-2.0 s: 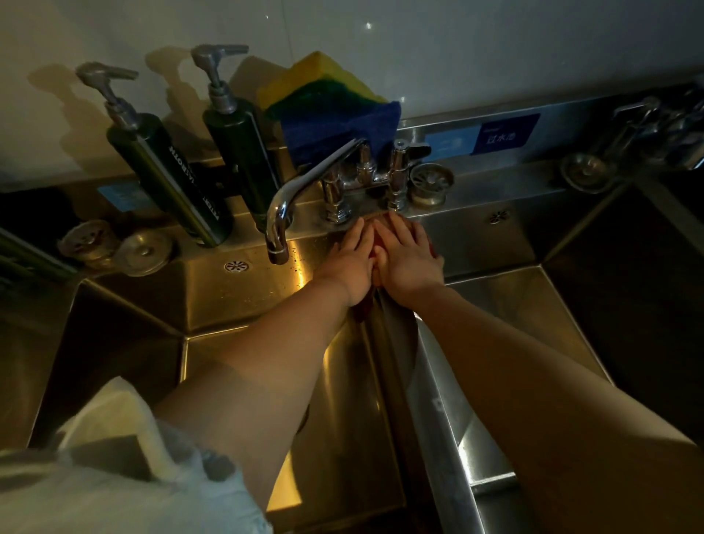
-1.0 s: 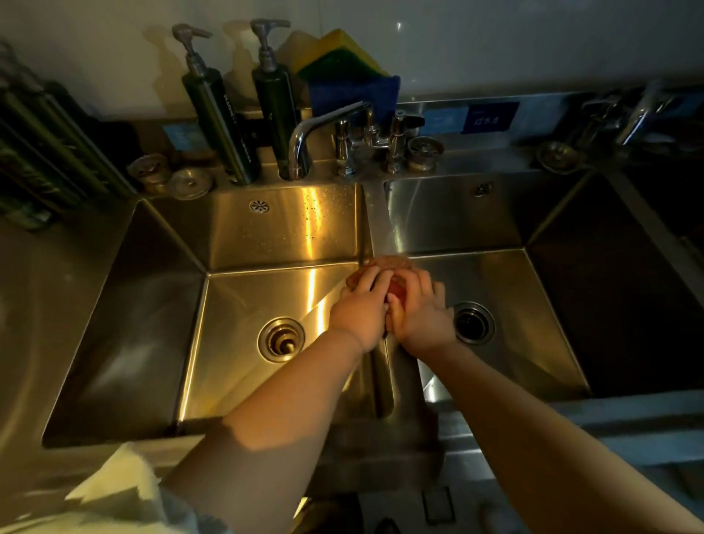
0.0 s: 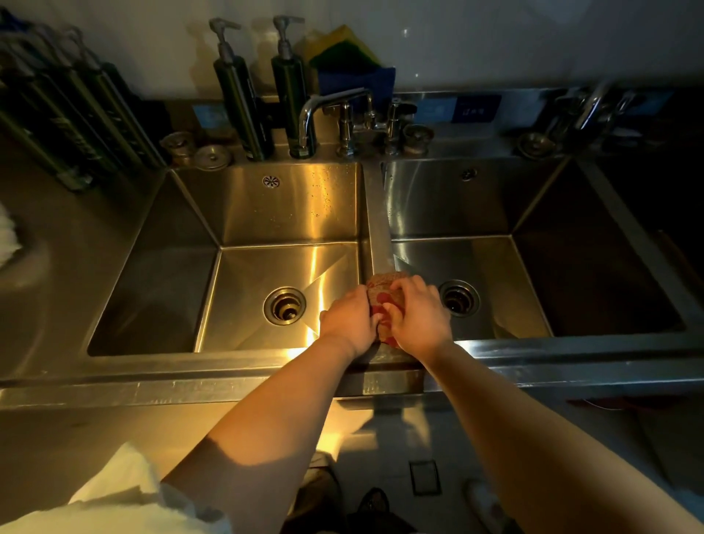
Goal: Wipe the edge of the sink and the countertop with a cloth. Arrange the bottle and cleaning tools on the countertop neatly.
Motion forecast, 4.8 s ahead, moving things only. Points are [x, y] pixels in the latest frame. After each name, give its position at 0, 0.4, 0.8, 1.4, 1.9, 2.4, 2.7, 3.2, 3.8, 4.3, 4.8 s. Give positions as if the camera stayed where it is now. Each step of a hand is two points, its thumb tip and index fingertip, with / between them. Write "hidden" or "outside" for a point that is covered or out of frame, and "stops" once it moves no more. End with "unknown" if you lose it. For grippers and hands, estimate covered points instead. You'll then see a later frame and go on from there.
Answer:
red and brown cloth: [385, 305] [356, 298] [215, 298] [49, 337] [72, 316] [66, 286] [0, 282] [11, 291] outside outside outside
left hand: [380, 312]/[368, 292] [347, 300]/[341, 282] [211, 290]/[212, 267] [41, 334]/[44, 312] [64, 320]/[69, 302] [67, 297]/[55, 291] outside [26, 296]/[5, 271] [33, 268]/[34, 249] [116, 207]/[122, 188] [184, 132]/[182, 116]
right hand: [387, 303]/[390, 288] [362, 290]/[362, 272] [225, 283]/[235, 264] [32, 336]/[56, 321] [66, 317]/[63, 295] [61, 274]/[63, 266] outside [19, 306]/[66, 287] [51, 272]/[84, 254] [164, 217]/[179, 206] [215, 120]/[224, 110]

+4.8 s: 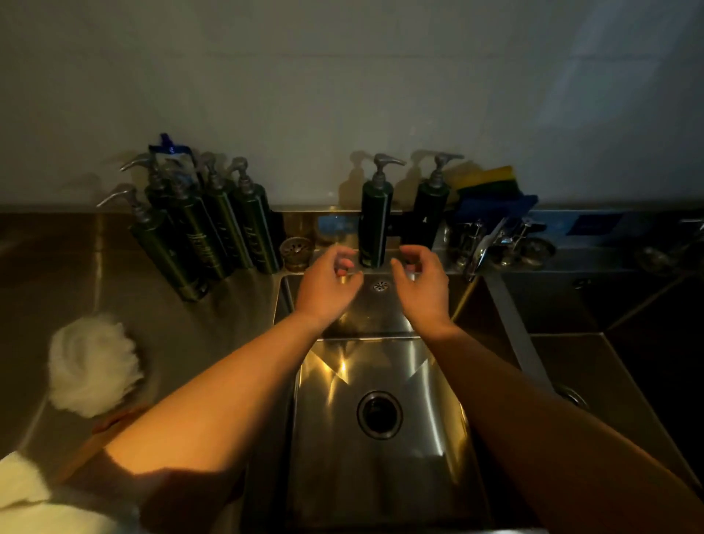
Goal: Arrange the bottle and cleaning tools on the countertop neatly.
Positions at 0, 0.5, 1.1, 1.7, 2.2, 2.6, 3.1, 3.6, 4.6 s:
dark green pump bottle: [374, 220] [374, 220] [374, 213] [369, 217] [330, 266] [271, 294] [213, 273] [221, 255] [212, 258]
dark green pump bottle: [427, 215] [427, 215] [430, 208] [418, 213] [387, 259] [324, 284] [260, 262] [253, 246] [248, 240]
left hand: [362, 274]/[358, 256] [396, 223]/[375, 208] [394, 218]/[366, 196] [393, 214]/[368, 196] [354, 270]/[323, 240] [281, 301]/[252, 265] [213, 271]/[189, 245] [215, 251]/[191, 226] [215, 286]/[188, 261]
right hand: [393, 262]/[399, 249] [418, 216]/[446, 210] [414, 208]/[449, 202] [404, 212]/[432, 198] [370, 265]/[396, 232] [302, 295]/[330, 261] [225, 265]/[255, 236] [219, 248]/[246, 224] [247, 268]/[271, 243]

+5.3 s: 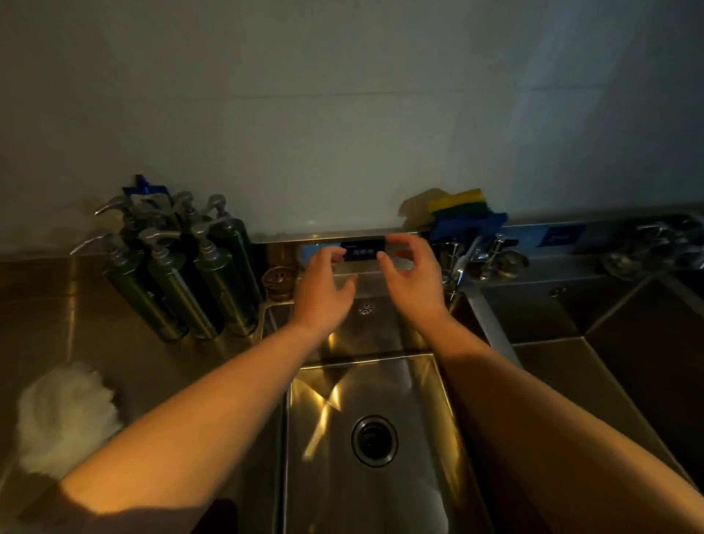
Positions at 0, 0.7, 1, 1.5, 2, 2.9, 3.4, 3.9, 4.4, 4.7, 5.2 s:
yellow and green sponge: [458, 204] [458, 204] [458, 204] [465, 217] [452, 217] [343, 246] [269, 325] [225, 368] [237, 390] [227, 398] hidden
blue cleaning cloth: [466, 227] [466, 227] [465, 227] [473, 229] [454, 233] [381, 255] [327, 320] [282, 350] [254, 348] [234, 360] [230, 370]
left hand: [355, 276]/[345, 251] [439, 239]/[428, 218] [437, 226]/[420, 190] [448, 226]/[445, 214] [432, 226]/[429, 214] [328, 265]/[317, 260] [253, 343]/[248, 341] [202, 385]/[203, 390] [229, 347]/[225, 340] [204, 356]/[192, 347] [219, 404]/[220, 340]
right hand: [380, 254]/[386, 236] [483, 219]/[488, 204] [485, 222]/[493, 206] [488, 223]/[487, 211] [485, 225]/[481, 218] [412, 226]/[404, 218] [359, 288]/[353, 284] [316, 323]/[310, 324] [286, 320]/[282, 318] [244, 359]/[269, 311] [234, 402]/[242, 334]

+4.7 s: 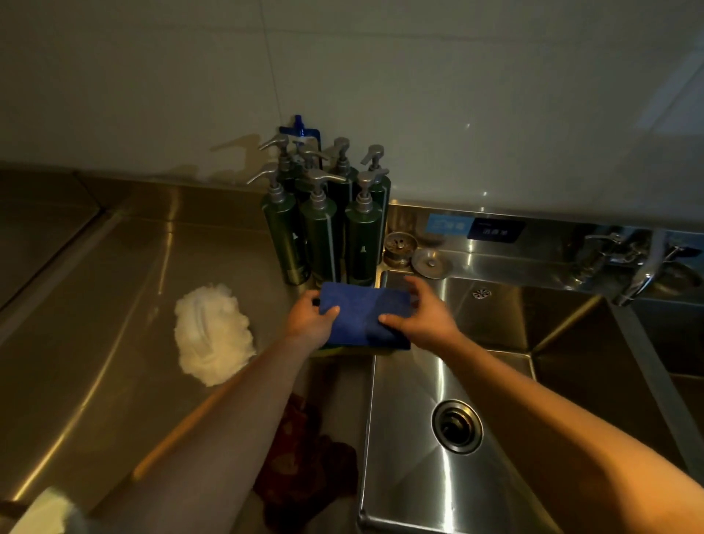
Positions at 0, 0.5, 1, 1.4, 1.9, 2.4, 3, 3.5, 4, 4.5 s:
yellow and green sponge: [352, 350] hidden hidden hidden hidden [305, 334] stops
blue cleaning cloth: [366, 316] [357, 321] [351, 303] [337, 302] [321, 299] [298, 307] [293, 319] stops
white fluffy scrubber: [213, 334] [213, 334] [213, 334] [213, 334] [213, 334] [213, 334] [215, 336] [253, 313] [312, 269] [339, 293]
left hand: [337, 305]/[323, 294] [343, 354]/[348, 293] [320, 327]/[342, 280] [320, 331]/[328, 288] [315, 327]/[322, 293] [300, 328]/[306, 292] [225, 341]/[249, 321] [246, 296]/[249, 282] [311, 252]/[322, 235] [330, 296]/[348, 266]
right hand: [380, 317]/[404, 275] [360, 356]/[367, 291] [350, 337]/[367, 282] [356, 338]/[368, 300] [344, 332]/[351, 299] [315, 325]/[329, 296] [298, 342]/[310, 308] [308, 332]/[322, 298] [319, 285]/[341, 249] [345, 309]/[357, 274]

